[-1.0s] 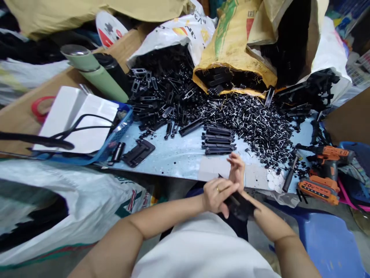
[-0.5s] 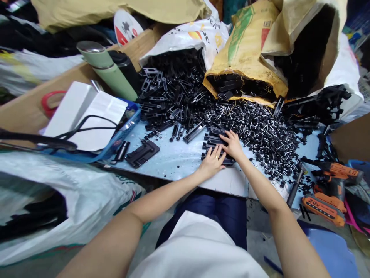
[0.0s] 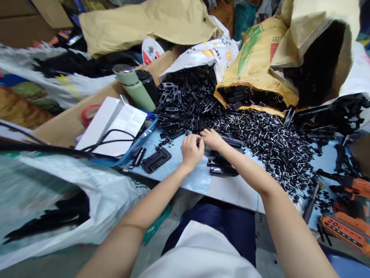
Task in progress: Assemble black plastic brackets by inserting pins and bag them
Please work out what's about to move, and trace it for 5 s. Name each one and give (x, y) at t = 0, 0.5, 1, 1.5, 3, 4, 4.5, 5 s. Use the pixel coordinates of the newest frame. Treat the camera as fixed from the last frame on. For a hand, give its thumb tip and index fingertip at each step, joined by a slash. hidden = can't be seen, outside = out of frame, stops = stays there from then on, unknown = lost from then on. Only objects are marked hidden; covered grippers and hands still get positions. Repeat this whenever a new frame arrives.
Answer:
black plastic channel piece: (198, 141) (202, 147) (203, 148) (239, 193) (248, 186) (241, 194) stops
black slotted plastic link: hidden (188, 138) (180, 148) (224, 179) (242, 186) (234, 201) stops
left hand: (202, 142)/(204, 140) (200, 129)/(199, 126) (182, 140)/(181, 137) (225, 181)/(226, 175) (240, 187)/(244, 177) (233, 198)/(242, 189) unknown
right hand: (203, 140)/(201, 141) (209, 142)/(207, 139) (208, 151)/(205, 146) (246, 186)/(255, 179) (243, 188)/(243, 172) (314, 135)/(321, 133) (312, 135)/(335, 139) (318, 153)/(328, 151)

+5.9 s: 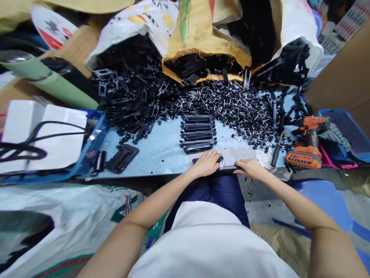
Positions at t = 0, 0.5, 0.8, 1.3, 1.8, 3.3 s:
black forked plastic arm: (230, 168) (228, 166) (232, 166) (236, 165) (229, 166) (229, 160)
left hand: (219, 162)/(222, 157) (220, 169)/(219, 161) (229, 168)/(228, 157) (213, 142)/(216, 141) (195, 159)/(198, 162) (221, 165)/(219, 154)
right hand: (232, 172)/(235, 167) (230, 168)/(234, 165) (234, 165)/(237, 163) (232, 142)/(231, 143) (227, 158)/(225, 160) (226, 164)/(223, 156)

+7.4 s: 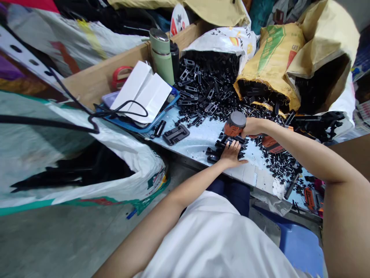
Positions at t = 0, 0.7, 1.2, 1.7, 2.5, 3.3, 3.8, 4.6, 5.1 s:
orange cordless drill: (252, 130) (248, 143) (248, 147) (281, 129) (277, 133) (274, 145) (267, 153) (299, 177) (315, 189)
right hand: (243, 138)/(242, 137) (238, 152)/(235, 147) (235, 155)/(239, 153) (265, 130)/(265, 126) (265, 141)/(267, 140) (263, 151)/(261, 149) (257, 159)/(256, 157) unknown

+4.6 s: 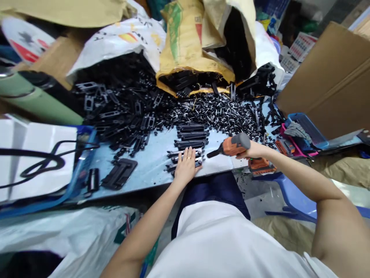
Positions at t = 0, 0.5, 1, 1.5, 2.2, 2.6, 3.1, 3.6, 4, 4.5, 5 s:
orange cordless drill: (261, 135) (280, 136) (277, 134) stops
bunch of black plastic brackets: (190, 147) (190, 147) (190, 147) (190, 144) (181, 182) outside hidden hidden hidden hidden hidden
left hand: (201, 164)/(194, 149) (203, 164)/(195, 150) (176, 170)/(175, 169) (189, 175)/(189, 183) (162, 185)/(161, 181) unknown

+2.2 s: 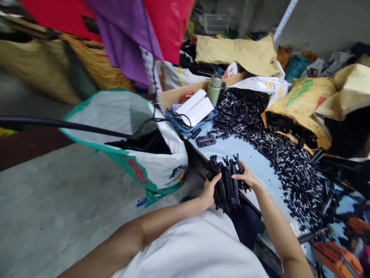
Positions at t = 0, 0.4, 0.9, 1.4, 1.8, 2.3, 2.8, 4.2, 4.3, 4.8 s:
bunch of black plastic brackets: (225, 182) (141, 132) hidden hidden hidden hidden hidden hidden hidden hidden
black slotted plastic link: hidden hidden hidden hidden hidden hidden hidden (240, 177) (239, 173) (250, 171)
black plastic channel piece: hidden hidden hidden hidden hidden hidden hidden (281, 161) (260, 181) (253, 180)
left hand: (220, 171)/(218, 168) (119, 110)/(136, 116) (211, 140)/(211, 130) (237, 127)/(236, 126) (257, 172)/(258, 168) (245, 163)/(245, 158) (237, 128)/(232, 123) (239, 178)/(239, 176) (238, 175)/(238, 174) (252, 173)/(253, 169)
right hand: (231, 174)/(232, 162) (137, 116)/(143, 117) (220, 145)/(220, 144) (245, 157)/(243, 158) (264, 163)/(261, 164) outside (282, 153)/(282, 151) (286, 171)/(287, 166) (274, 191)/(269, 181) (258, 175)/(254, 166)

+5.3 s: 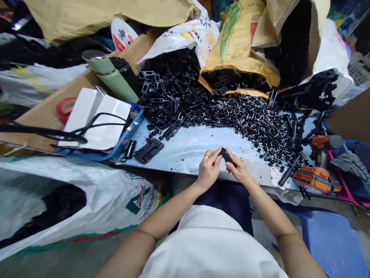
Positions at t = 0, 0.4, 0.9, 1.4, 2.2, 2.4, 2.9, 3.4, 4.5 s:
black slotted plastic link: (220, 155) (217, 160) hidden hidden hidden hidden (214, 172) stops
black plastic channel piece: (228, 158) (226, 164) (223, 165) (221, 166) (213, 167) (213, 167) (222, 165) stops
black forked plastic arm: hidden hidden hidden (281, 141) (236, 173) (237, 172) (244, 172) stops
left hand: (218, 156)/(222, 147) (218, 159)/(218, 147) (220, 165)/(226, 162) (219, 168)/(223, 163) (231, 181)/(228, 166) (231, 177)/(226, 167) (216, 127)/(218, 125) (209, 124)/(212, 123) (210, 157)/(210, 158)
right hand: (226, 163)/(223, 148) (236, 149)/(234, 140) (293, 134)/(289, 134) (276, 143)/(276, 142) (232, 177)/(236, 174) (232, 174)/(235, 171) (239, 166)/(241, 163) (256, 126)/(254, 127) (234, 172)/(231, 168)

